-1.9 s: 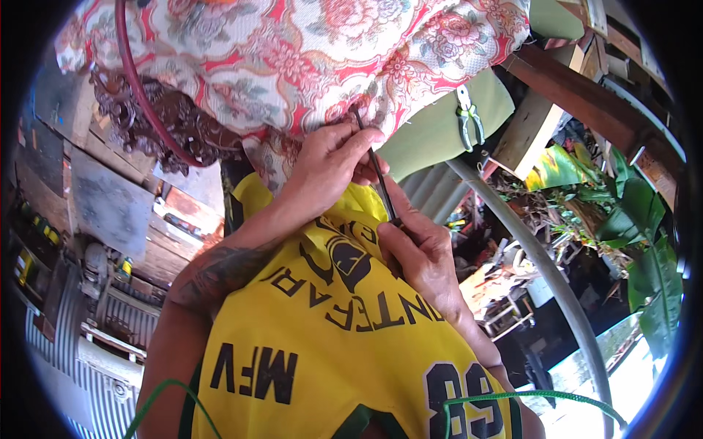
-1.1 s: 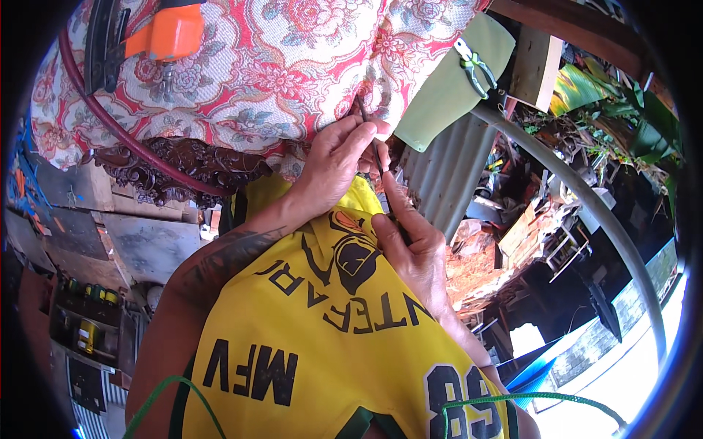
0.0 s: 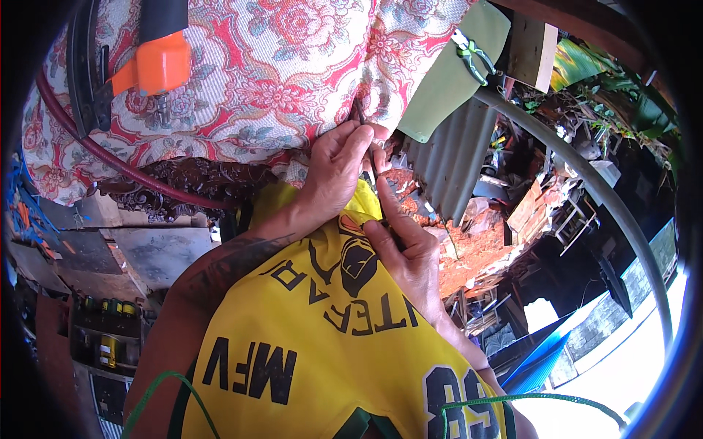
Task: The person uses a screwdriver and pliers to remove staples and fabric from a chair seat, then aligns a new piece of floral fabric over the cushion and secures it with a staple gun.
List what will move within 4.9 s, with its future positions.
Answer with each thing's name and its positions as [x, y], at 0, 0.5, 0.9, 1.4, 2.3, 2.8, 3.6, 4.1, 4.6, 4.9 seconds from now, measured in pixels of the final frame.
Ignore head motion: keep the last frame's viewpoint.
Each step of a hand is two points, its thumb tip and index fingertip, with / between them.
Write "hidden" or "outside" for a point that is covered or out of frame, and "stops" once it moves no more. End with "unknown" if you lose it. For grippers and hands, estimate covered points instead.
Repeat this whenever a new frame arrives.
screwdriver: [372, 176] [375, 165] [375, 167] [370, 173] [390, 179] [383, 179] [367, 175] [363, 172] [366, 169] [366, 162]
red and white floral fabric: [253, 79] [244, 70] [239, 54] [244, 69] [248, 77] stops
left hand: [368, 127]/[386, 135] [363, 129]/[378, 147] [360, 132]/[366, 147] [372, 130]/[373, 149] [363, 143]/[360, 111] [352, 145]/[358, 105] [365, 128]/[369, 147] [362, 125]/[368, 149] stops
right hand: [369, 225]/[381, 181] [374, 222]/[381, 183] [371, 216]/[378, 178] [358, 230]/[373, 186] [378, 232]/[392, 195] [373, 235]/[386, 195] [362, 229]/[371, 189] [354, 225]/[369, 184] [356, 217]/[367, 181] [357, 214]/[368, 174]

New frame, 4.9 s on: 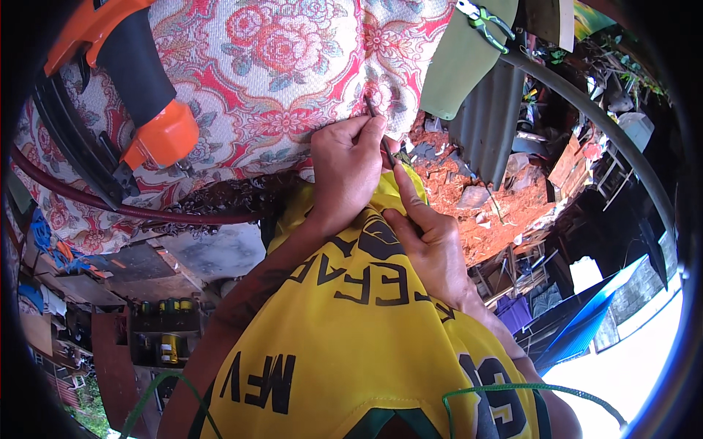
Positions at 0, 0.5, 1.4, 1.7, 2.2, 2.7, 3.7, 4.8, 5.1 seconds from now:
screwdriver: [391, 160] [402, 166] [424, 155] [436, 146] [449, 109] [436, 141] [325, 170] [346, 134] [347, 125]
green and black pliers: [482, 19] [482, 19] [482, 19] [482, 19] [482, 19] [482, 19] [510, 67] [439, 92] [441, 91]
red and white floral fabric: [253, 93] [253, 93] [253, 93] [253, 93] [253, 93] [253, 93] [253, 93] [272, 67] [274, 63]
left hand: [382, 118]/[393, 139] [386, 114]/[398, 125] [385, 109]/[397, 117] [385, 111]/[395, 120] [375, 104]/[387, 108] [406, 121]/[430, 122] [320, 137]/[328, 121] [375, 115]/[372, 103] [372, 109]/[365, 93]
right hand: [389, 214]/[394, 172] [410, 209]/[407, 183] [454, 173]/[428, 162] [465, 160]/[443, 150] [477, 114]/[452, 104] [469, 149]/[460, 132] [508, 87]/[495, 76] [460, 112]/[467, 101] [459, 114]/[469, 104]

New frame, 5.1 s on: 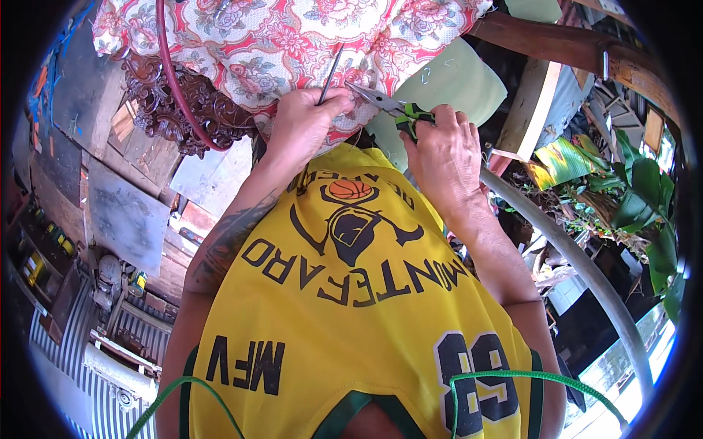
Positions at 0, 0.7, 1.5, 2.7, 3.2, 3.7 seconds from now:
screwdriver: [319, 106] [318, 107] [318, 104] [320, 106] [360, 107] [348, 126]
green and black pliers: [404, 111] [403, 105] [409, 97] [464, 142] [456, 72] [455, 74]
red and white floral fabric: [302, 46] [298, 46] [304, 47] [319, 48] [327, 31] outside
left hand: [346, 100]/[347, 94] [341, 90]/[348, 92] [335, 91]/[340, 92] [326, 104]/[328, 99] [347, 112]/[348, 76] [343, 134]/[342, 98]
right hand: [410, 140]/[422, 135] [426, 125]/[429, 121] [403, 124]/[435, 130] [474, 166]/[463, 190] [442, 86]/[455, 85] [448, 87]/[453, 88]

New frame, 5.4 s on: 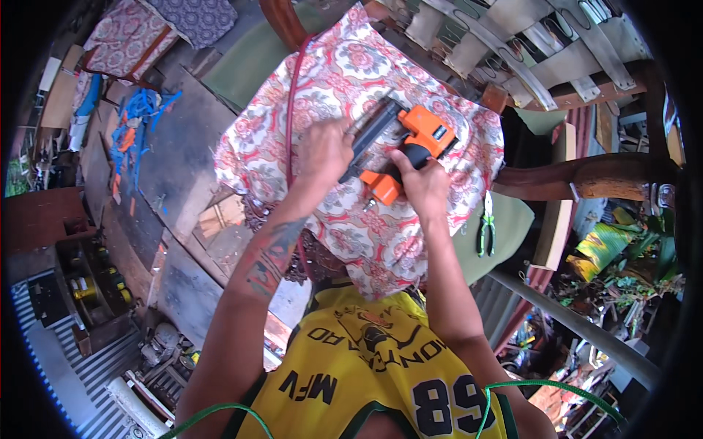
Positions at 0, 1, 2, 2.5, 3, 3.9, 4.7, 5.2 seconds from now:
screwdriver: [351, 126] [337, 141] [337, 141] [337, 141] [337, 141] hidden hidden hidden
orange and black staple gun: [406, 148] [403, 151] [403, 151] [397, 153] [399, 155] [483, 206] [497, 246] [469, 252]
red air hose: [289, 143] [297, 169] [322, 227] [347, 214] [307, 264] [384, 315] [479, 308] [476, 295]
red and white floral fabric: [357, 154] [357, 154] [357, 154] [357, 154] [357, 154] [357, 154] [403, 212] [403, 212]
left hand: [344, 136]/[341, 120] [301, 30]/[306, 34] [333, 232]/[331, 222] [371, 212]/[357, 202] [371, 207]/[355, 200] [479, 291]/[468, 260] [425, 274]/[424, 247] [425, 266]/[423, 243]
right hand: [395, 152]/[411, 164] [321, 124]/[317, 134] [367, 241]/[360, 245] [391, 148]/[400, 166] [391, 152]/[397, 164] [482, 160]/[468, 163] [491, 275]/[493, 252] [467, 276]/[465, 259]

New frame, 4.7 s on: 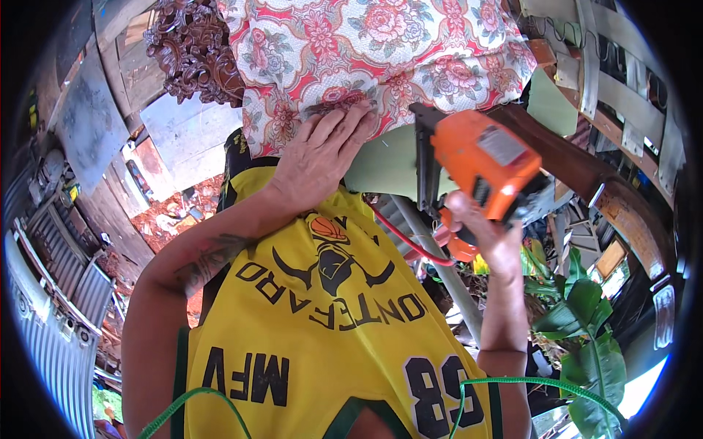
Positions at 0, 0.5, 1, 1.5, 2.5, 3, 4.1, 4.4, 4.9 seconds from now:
orange and black staple gun: [479, 176] [437, 157] [418, 137] [417, 126] [418, 126] [410, 131] [400, 126] [395, 128] [427, 211]
red air hose: [404, 239] [408, 219] [421, 235] [418, 230] hidden hidden hidden hidden hidden
red and white floral fabric: [368, 60] [368, 62] [360, 59] [352, 58] [347, 58] [344, 59] [339, 54] [339, 53] [373, 61]
left hand: [346, 154]/[368, 117] [352, 144]/[369, 113] [343, 152]/[368, 124] [351, 157]/[368, 129] [350, 160]/[347, 152] [341, 167]/[338, 159] [344, 163]/[343, 158] [341, 165]/[341, 157] [335, 89]/[321, 41]
right hand: [445, 207]/[457, 180] [410, 186]/[418, 163] [396, 163]/[401, 144] [398, 163]/[404, 139] [398, 161]/[404, 142] [386, 164]/[396, 153] [377, 160]/[384, 145] [375, 159]/[381, 144] [399, 235]/[406, 217]

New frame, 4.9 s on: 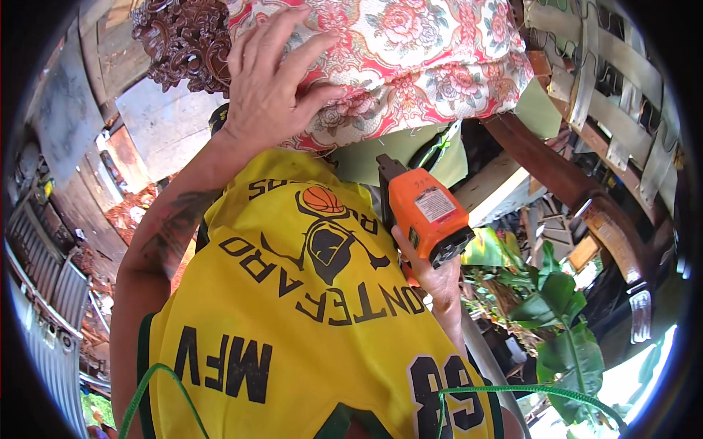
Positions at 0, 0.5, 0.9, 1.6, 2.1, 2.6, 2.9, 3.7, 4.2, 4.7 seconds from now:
orange and black staple gun: [424, 214] [415, 217] [419, 207] [409, 216] [409, 221] [408, 219] [405, 220] [402, 218] [392, 226] [409, 230]
red and white floral fabric: [379, 60] [384, 69] [389, 65] [379, 66] [374, 70] [375, 68] [372, 67] [356, 54] [344, 64] [348, 67]
left hand: [342, 87]/[337, 36] [300, 111]/[288, 65] [353, 61]/[355, 11] [336, 120]/[340, 64] [323, 127]/[341, 102] [295, 146]/[290, 128] [296, 155]/[293, 123] [280, 152]/[299, 115] [279, 147]/[302, 113] [284, 146]/[297, 118]
right hand: [394, 236]/[401, 218] [388, 238]/[398, 221] [391, 230]/[403, 209] [377, 238]/[390, 220] [378, 243]/[390, 229] [379, 244]/[386, 229] [374, 244]/[383, 226] [364, 238]/[377, 225] [361, 248]/[370, 242] [376, 246]/[394, 229]

